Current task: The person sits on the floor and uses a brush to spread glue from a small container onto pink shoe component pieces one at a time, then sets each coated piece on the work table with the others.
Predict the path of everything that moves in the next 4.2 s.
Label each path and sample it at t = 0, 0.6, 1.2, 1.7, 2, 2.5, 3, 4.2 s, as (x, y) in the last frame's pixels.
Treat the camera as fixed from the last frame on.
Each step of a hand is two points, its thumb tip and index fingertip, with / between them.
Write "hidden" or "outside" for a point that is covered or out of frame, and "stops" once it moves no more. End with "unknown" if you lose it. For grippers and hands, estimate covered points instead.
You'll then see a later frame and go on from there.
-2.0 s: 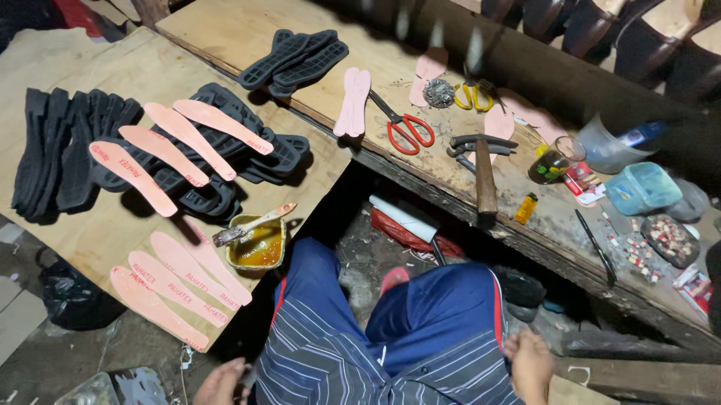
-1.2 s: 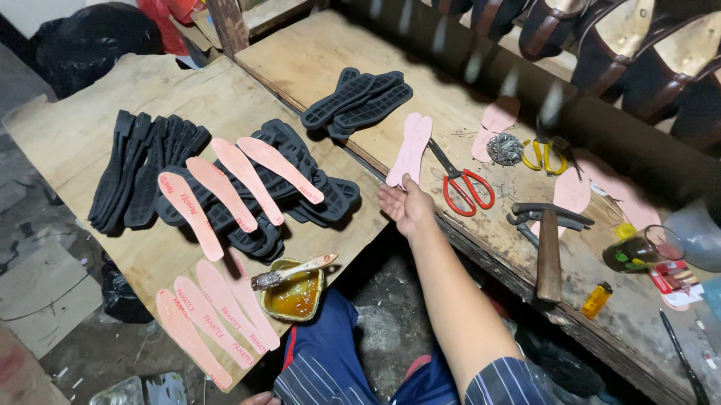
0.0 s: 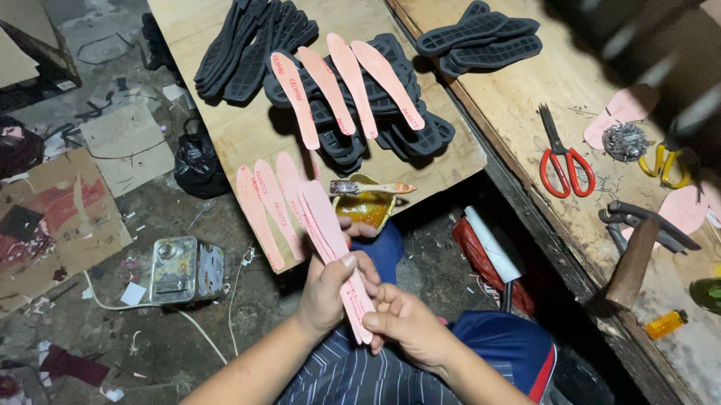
stack of pink insoles: (337, 259) (284, 228) (299, 210) (309, 215) (309, 214) (304, 216) (302, 248) (349, 256)
orange-tipped glue brush: (373, 187) (373, 187) (381, 181) (381, 184) (367, 192) (399, 180) (415, 227) (460, 219)
left hand: (350, 254)/(352, 219) (307, 233)/(308, 219) (315, 208)/(319, 194) (322, 212)/(325, 205) (322, 212)/(326, 202) (317, 217)/(318, 206) (304, 256)/(313, 218) (338, 274)/(365, 230)
right hand: (368, 315)/(366, 308) (388, 225)/(388, 219) (404, 163)/(401, 158) (375, 176)/(377, 163) (356, 182)/(357, 169) (391, 172)/(398, 162) (431, 205)/(416, 202) (436, 210)/(446, 196)

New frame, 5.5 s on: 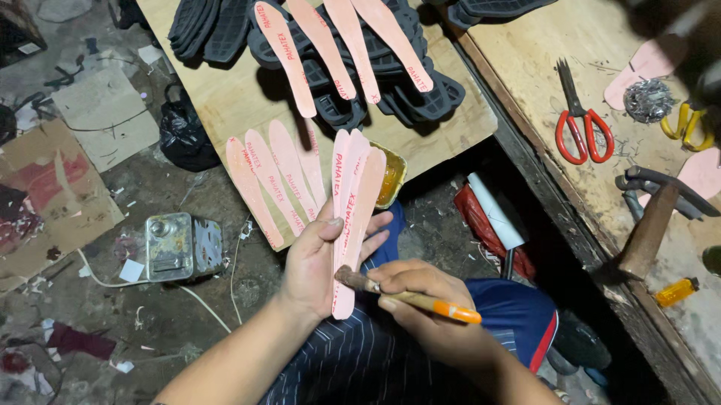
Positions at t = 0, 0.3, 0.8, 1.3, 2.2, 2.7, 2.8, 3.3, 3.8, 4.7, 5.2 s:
stack of pink insoles: (353, 219) (347, 215) (340, 200) (332, 193) (351, 208) (324, 227) (319, 223) (321, 210) (321, 208) (306, 207) (300, 193)
orange-tipped glue brush: (407, 296) (408, 316) (402, 331) (421, 278) (465, 268) (562, 232) (532, 237) (393, 167) (391, 164) (397, 189) (371, 174)
small square glue container: (383, 177) (383, 177) (383, 177) (383, 177) (383, 177) (383, 177) (383, 177) (383, 177) (383, 177) (361, 198) (344, 170)
pink insole: hidden hidden hidden hidden (413, 169) (593, 155) (583, 149) stops
left hand: (339, 225)/(359, 183) (344, 228)/(355, 179) (337, 215)/(341, 160) (344, 213)/(326, 152) (359, 217)/(355, 176) (326, 234)/(330, 201) (322, 230)/(329, 200) (330, 219)/(326, 182) (325, 216)/(324, 179) (316, 212)/(307, 179) (310, 200)/(298, 173)
right hand: (386, 306)/(389, 289) (386, 324)/(386, 308) (382, 337)/(378, 320) (408, 287)/(403, 264) (455, 256)/(454, 248) (565, 209)/(559, 203) (544, 213)/(530, 208) (386, 174)/(388, 157) (387, 168)/(387, 159) (388, 197)/(385, 186) (363, 185)/(366, 171)

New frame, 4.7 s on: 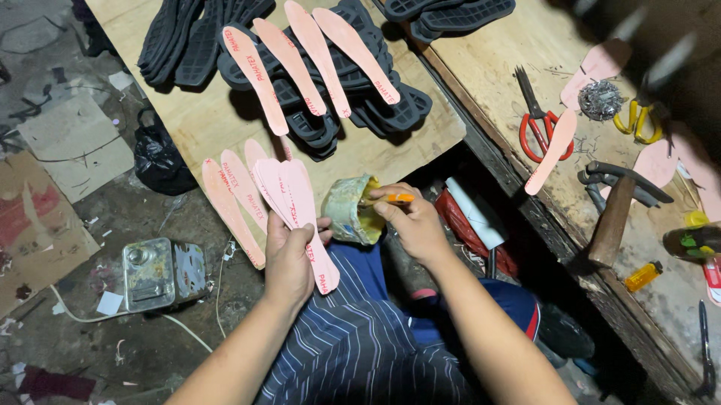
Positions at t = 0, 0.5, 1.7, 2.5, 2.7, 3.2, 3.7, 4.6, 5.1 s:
stack of pink insoles: (299, 223) (291, 210) (337, 265) (339, 252) (342, 250) (342, 239) (340, 227) (323, 213) (354, 245)
orange-tipped glue brush: (386, 199) (360, 186) (397, 280) (425, 227) (412, 226) (398, 260) (402, 270) (389, 331) (459, 231)
small square glue container: (354, 210) (336, 188) stops
left hand: (309, 227)/(297, 195) (302, 216)/(288, 190) (345, 287)/(357, 245) (343, 266)/(345, 211) (343, 281)/(351, 214) (331, 251)/(354, 203) (331, 241)/(339, 187) (321, 228)/(320, 170) (349, 263)/(363, 213)
right hand: (379, 207)/(374, 197) (353, 197)/(355, 184) (384, 279)/(384, 264) (416, 231)/(421, 212) (400, 236)/(403, 220) (385, 271)/(385, 258) (390, 284)/(390, 269) (372, 332)/(374, 321) (427, 232)/(431, 220)

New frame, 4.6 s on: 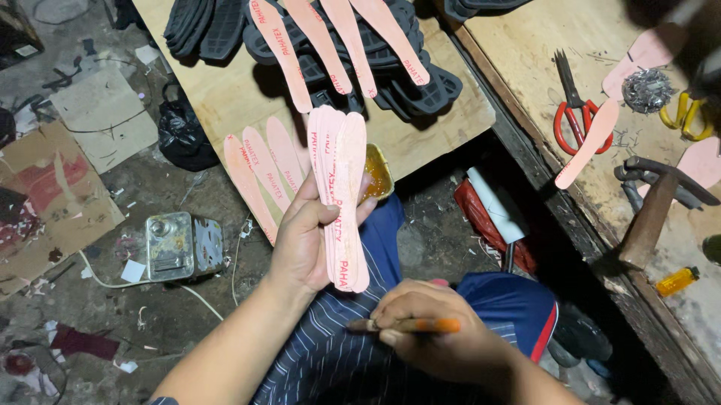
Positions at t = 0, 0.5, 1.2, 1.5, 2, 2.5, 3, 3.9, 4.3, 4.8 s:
stack of pink insoles: (340, 198) (371, 233) (378, 207) (378, 212) (399, 256) (391, 253) (313, 216) (313, 197) (309, 180) (324, 177)
orange-tipped glue brush: (403, 325) (485, 226) (435, 260) (472, 264) (505, 212) (484, 230) (627, 190) (472, 175) (413, 151) (413, 180)
pink insole: hidden hidden hidden hidden (386, 262) (375, 286) (587, 113) (568, 113) stops
left hand: (338, 214)/(340, 154) (365, 252)/(382, 201) (375, 228)/(396, 185) (372, 232)/(393, 188) (388, 275)/(415, 229) (377, 270)/(405, 232) (310, 225)/(326, 189) (320, 202)/(319, 173) (317, 182)/(315, 155) (344, 188)/(339, 175)
right hand: (385, 324)/(388, 313) (449, 225)/(456, 213) (420, 265)/(424, 249) (449, 274)/(449, 258) (483, 224)/(476, 207) (471, 244)/(464, 243) (632, 171)/(625, 169) (464, 172)/(457, 156) (418, 148)/(408, 135) (414, 181)/(406, 170)

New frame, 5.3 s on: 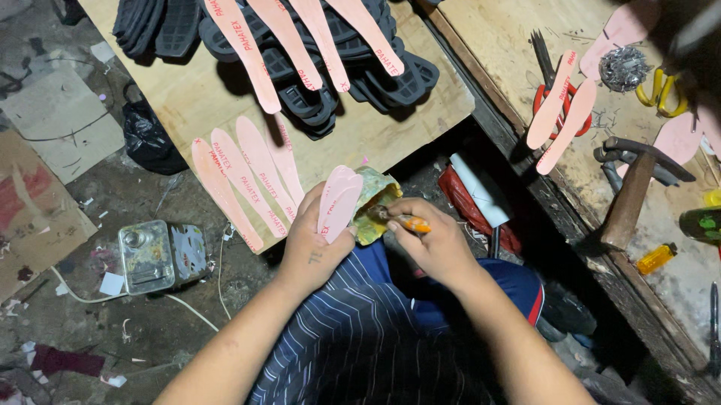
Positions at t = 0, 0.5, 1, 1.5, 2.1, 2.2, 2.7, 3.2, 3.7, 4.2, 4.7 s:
stack of pink insoles: (338, 206) (348, 214) (292, 178) (297, 194) (278, 224) (312, 251) (363, 272) (373, 287) (303, 245) (294, 227) (303, 236)
orange-tipped glue brush: (402, 219) (396, 208) (456, 203) (425, 218) (427, 220) (434, 223) (444, 286) (505, 287) (416, 206) (353, 187) (414, 215)
small square glue container: (373, 205) (374, 205) (357, 197) stops
left hand: (350, 232)/(339, 185) (354, 237)/(348, 204) (310, 193)/(300, 186) (316, 192)/(317, 187) (291, 219)/(297, 206) (320, 263)/(324, 229) (367, 311)/(369, 242) (369, 328)/(386, 260) (312, 254)/(317, 220) (293, 244)/(298, 199) (314, 271)/(307, 212)
right hand: (392, 226)/(395, 211) (389, 227)/(389, 213) (437, 211)/(431, 208) (431, 196)/(410, 212) (442, 203)/(418, 211) (445, 216)/(424, 216) (416, 287)/(423, 273) (468, 280)/(476, 269) (410, 214)/(411, 199) (348, 202)/(351, 190) (407, 216)/(408, 200)

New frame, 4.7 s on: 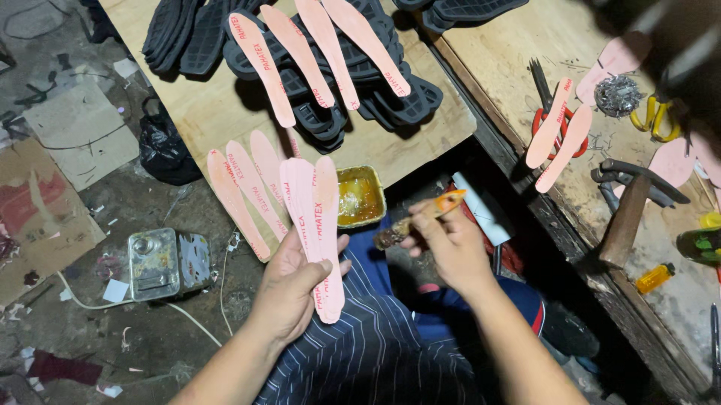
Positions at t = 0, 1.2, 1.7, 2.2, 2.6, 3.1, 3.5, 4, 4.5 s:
stack of pink insoles: (318, 236) (339, 226) (355, 228) (371, 242) (342, 202) (338, 206) (340, 210) (298, 216) (300, 204)
orange-tipped glue brush: (420, 219) (413, 309) (422, 306) (445, 263) (421, 316) (422, 266) (490, 205) (494, 168) (364, 177)
pink insole: hidden hidden hidden hidden hidden (361, 196) (485, 120) (519, 106) (519, 106)
left hand: (327, 268)/(322, 215) (342, 244)/(351, 199) (356, 249)/(368, 210) (368, 260)/(386, 228) (346, 224)/(355, 179) (368, 221)/(358, 188) (352, 212)/(356, 190) (322, 221)/(321, 204) (328, 210)/(314, 191)
right hand: (414, 220)/(415, 205) (397, 325)/(395, 310) (401, 313)/(404, 301) (421, 270)/(420, 258) (406, 322)/(404, 311) (404, 277)/(397, 273) (480, 196)/(475, 197) (495, 151)/(486, 147) (358, 185)/(356, 168)

